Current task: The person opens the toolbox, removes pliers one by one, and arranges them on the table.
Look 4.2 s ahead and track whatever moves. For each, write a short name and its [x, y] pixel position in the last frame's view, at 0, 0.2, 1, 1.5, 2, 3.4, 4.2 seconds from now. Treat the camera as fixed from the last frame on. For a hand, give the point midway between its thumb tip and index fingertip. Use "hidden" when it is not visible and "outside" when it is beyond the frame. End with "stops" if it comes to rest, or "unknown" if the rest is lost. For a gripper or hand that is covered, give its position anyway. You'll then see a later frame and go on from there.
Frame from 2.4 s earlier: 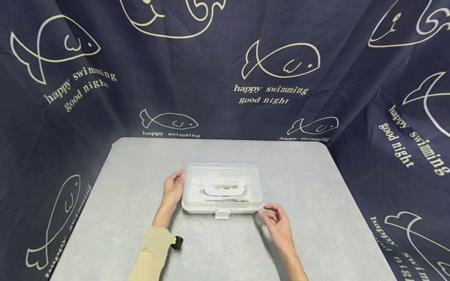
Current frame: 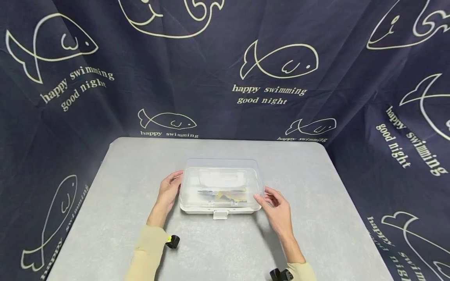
right hand: [265, 193] [265, 191] [265, 193] [266, 191] [266, 190] [267, 182] [267, 173]

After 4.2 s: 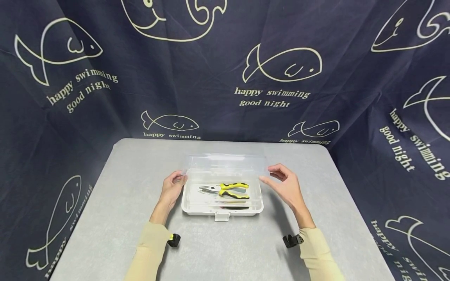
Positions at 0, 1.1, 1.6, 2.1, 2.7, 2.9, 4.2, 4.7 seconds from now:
white plastic toolbox with clear lid: [224, 184] [224, 181] [225, 180] [224, 179] [224, 176] [224, 176] stops
right hand: [269, 174] [269, 162] [268, 161] [268, 158] [267, 151] [267, 150] [268, 142] [266, 143]

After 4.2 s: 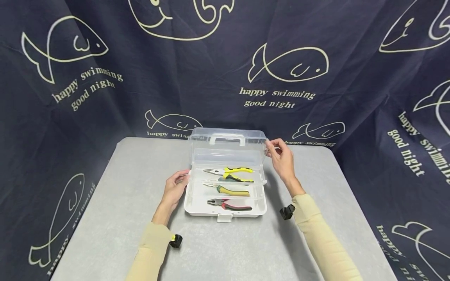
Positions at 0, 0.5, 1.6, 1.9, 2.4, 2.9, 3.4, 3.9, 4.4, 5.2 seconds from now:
right hand: [272, 143] [270, 144] [267, 147] [266, 148] [264, 149] [263, 153] [263, 154] [265, 150] [265, 144] [251, 143]

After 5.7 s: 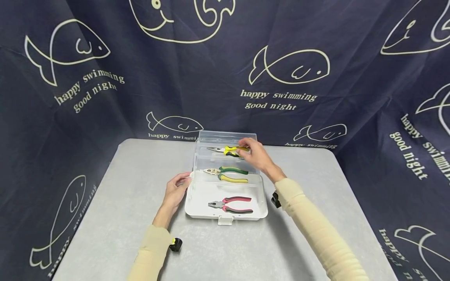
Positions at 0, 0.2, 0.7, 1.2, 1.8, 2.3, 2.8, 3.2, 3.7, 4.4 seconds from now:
right hand: [242, 148] [238, 149] [234, 150] [232, 150] [231, 151] stops

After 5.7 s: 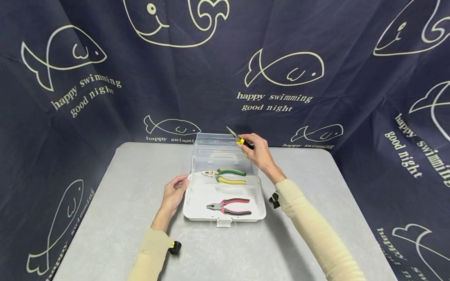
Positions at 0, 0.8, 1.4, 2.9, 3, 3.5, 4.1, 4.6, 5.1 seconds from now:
yellow and black needle-nose pliers: [242, 142] [255, 140] [264, 143] [279, 161] [279, 162] [283, 171] [284, 179] [286, 183] [285, 184]
right hand: [243, 142] [258, 137] [267, 140] [282, 159] [283, 161] [286, 168] [288, 176] [289, 180] [289, 181]

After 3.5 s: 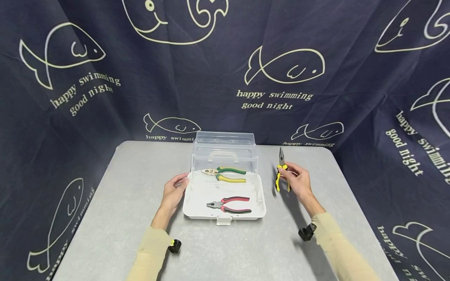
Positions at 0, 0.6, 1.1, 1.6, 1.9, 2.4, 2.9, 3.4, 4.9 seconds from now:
yellow and black needle-nose pliers: [283, 169] [284, 177] [286, 181] [285, 182] [284, 183] [282, 183] [283, 184] [285, 185] [286, 186]
right hand: [286, 166] [288, 174] [289, 179] [289, 180] [288, 181] [286, 181] [287, 183] [290, 184] [292, 178]

